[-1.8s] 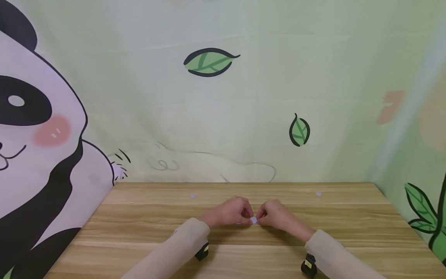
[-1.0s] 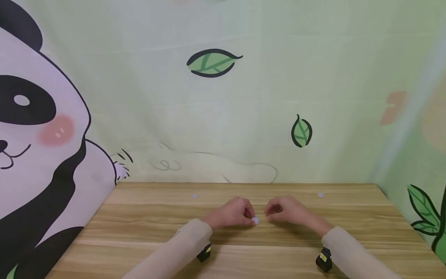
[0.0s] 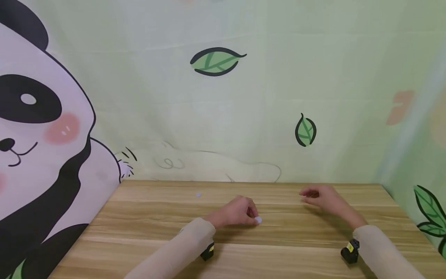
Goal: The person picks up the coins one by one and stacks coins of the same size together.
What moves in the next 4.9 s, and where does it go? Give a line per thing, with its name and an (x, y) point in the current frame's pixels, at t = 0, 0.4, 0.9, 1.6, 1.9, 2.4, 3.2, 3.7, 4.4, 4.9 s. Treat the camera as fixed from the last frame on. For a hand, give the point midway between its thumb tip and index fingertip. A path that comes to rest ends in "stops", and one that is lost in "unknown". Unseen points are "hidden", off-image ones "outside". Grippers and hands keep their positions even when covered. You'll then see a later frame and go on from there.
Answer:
right hand: (292, 192) (298, 190) (304, 190) (308, 188) (311, 189) (313, 190) (314, 191) (312, 190) stops

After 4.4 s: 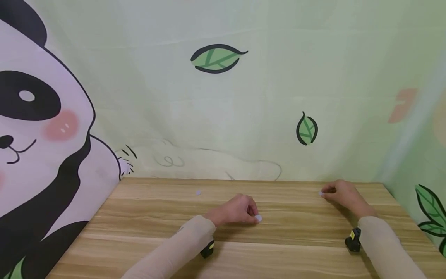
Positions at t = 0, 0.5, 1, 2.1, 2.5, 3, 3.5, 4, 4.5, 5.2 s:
small silver coin: (321, 194) (320, 194) (320, 194) (322, 189) (320, 189) (315, 189) (312, 191) (307, 192) (301, 194) (290, 199)
right hand: (311, 189) (310, 189) (310, 190) (312, 186) (310, 185) (305, 186) (302, 187) (298, 188) (292, 190) (282, 194)

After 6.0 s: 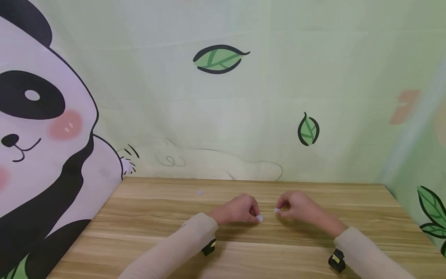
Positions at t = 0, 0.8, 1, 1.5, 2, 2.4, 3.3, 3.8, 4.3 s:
small silver coin: (277, 210) (272, 217) stops
left hand: (253, 213) (254, 213) (253, 213) (253, 213) (253, 213) (252, 212) (242, 197) (231, 189) (224, 186)
right hand: (271, 205) (266, 210) stops

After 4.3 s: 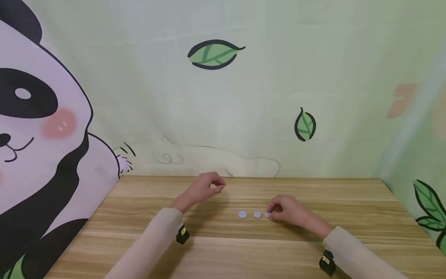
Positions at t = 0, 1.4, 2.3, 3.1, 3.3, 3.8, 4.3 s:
left hand: (222, 183) (198, 182) (195, 183) (198, 186) stops

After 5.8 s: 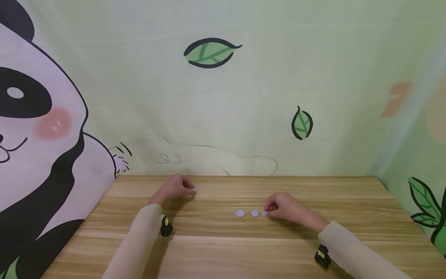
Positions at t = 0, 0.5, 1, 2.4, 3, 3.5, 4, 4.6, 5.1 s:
small silver coin: (195, 191) (196, 190) (200, 189) (212, 190) (219, 192) (229, 192) (235, 195) (241, 195) (245, 197)
left hand: (194, 188) (195, 187) (199, 186) (211, 187) (217, 188) (225, 189) (232, 191) (237, 192) (241, 193)

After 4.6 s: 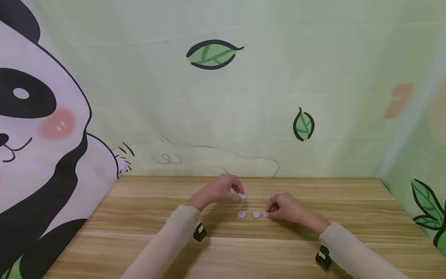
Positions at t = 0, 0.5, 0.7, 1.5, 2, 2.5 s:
small silver coin: (242, 196) (246, 198) (248, 198) (256, 203) (261, 206) (264, 211)
left hand: (238, 193) (242, 194) (244, 194) (251, 199) (256, 202) (258, 206)

